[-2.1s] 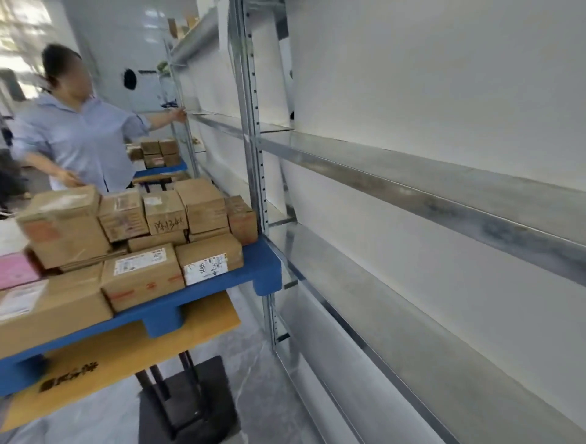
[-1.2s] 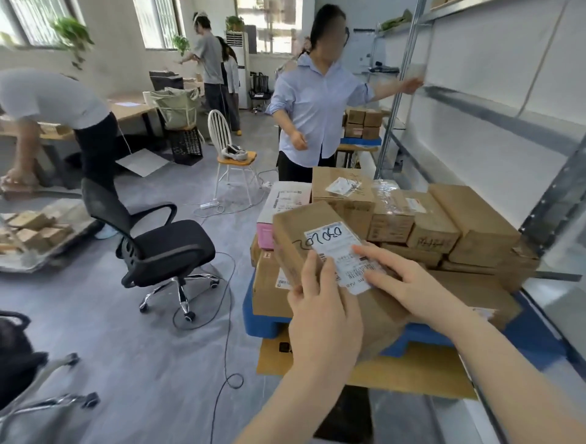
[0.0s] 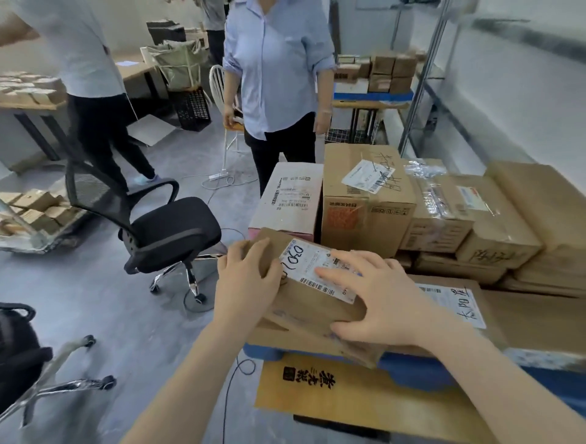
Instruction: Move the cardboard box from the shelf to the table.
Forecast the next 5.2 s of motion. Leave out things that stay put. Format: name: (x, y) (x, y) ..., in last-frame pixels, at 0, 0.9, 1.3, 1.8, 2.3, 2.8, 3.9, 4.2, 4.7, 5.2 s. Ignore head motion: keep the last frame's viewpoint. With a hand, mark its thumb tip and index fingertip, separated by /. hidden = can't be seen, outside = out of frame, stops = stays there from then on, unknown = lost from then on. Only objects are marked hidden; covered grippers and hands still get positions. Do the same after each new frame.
cardboard box with handwritten number on label: (316, 291) (317, 272) (317, 267) (317, 275) stops
left hand: (275, 258)/(268, 237) (287, 267)/(283, 242) (295, 270)/(293, 247) outside unknown
right hand: (333, 328)/(318, 264) (339, 298)/(339, 249) (344, 290)/(362, 248) outside unknown

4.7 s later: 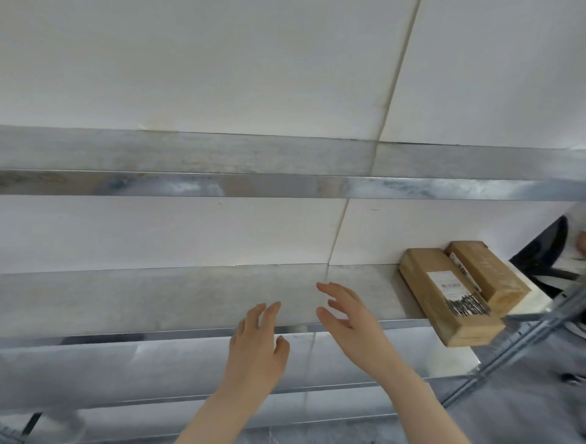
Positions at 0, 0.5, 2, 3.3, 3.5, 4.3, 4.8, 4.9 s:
cardboard box with scribbled-out label: (449, 296) (449, 296) (434, 293) hidden hidden hidden hidden hidden
left hand: (280, 333)/(277, 297) (326, 338)/(328, 303) (435, 300)/(434, 282) unknown
right hand: (319, 308)/(317, 283) (381, 317)/(380, 294) (443, 307)/(443, 288) outside unknown

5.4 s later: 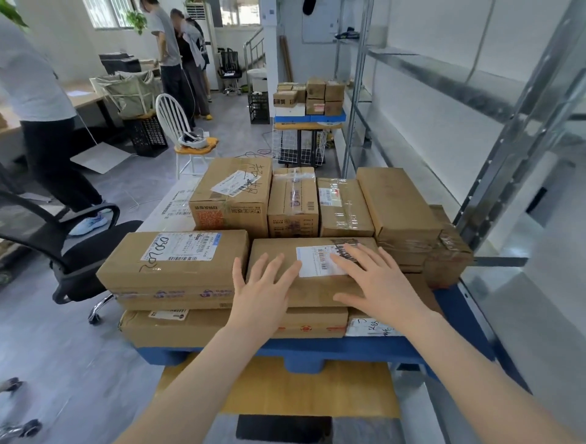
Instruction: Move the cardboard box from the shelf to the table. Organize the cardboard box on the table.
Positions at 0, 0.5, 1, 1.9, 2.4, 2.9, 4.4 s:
left hand: (285, 288)/(298, 256) outside unknown
right hand: (335, 295)/(333, 253) outside unknown

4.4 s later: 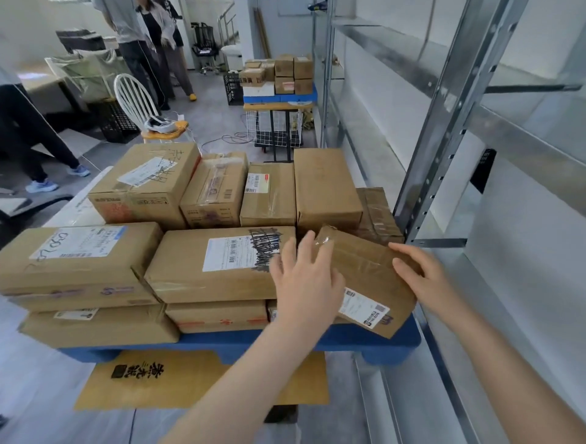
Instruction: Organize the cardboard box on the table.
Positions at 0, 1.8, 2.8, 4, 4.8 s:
small taped brown cardboard box: (364, 279) (334, 259) (307, 244) stops
left hand: (332, 267)/(329, 239) outside (128, 184)/(124, 158) (79, 192)/(75, 172) (90, 196)/(99, 175)
right hand: (392, 259)/(386, 245) (371, 222)/(391, 226) (195, 207)/(198, 172) (260, 187)/(280, 163) (233, 214)/(250, 192)

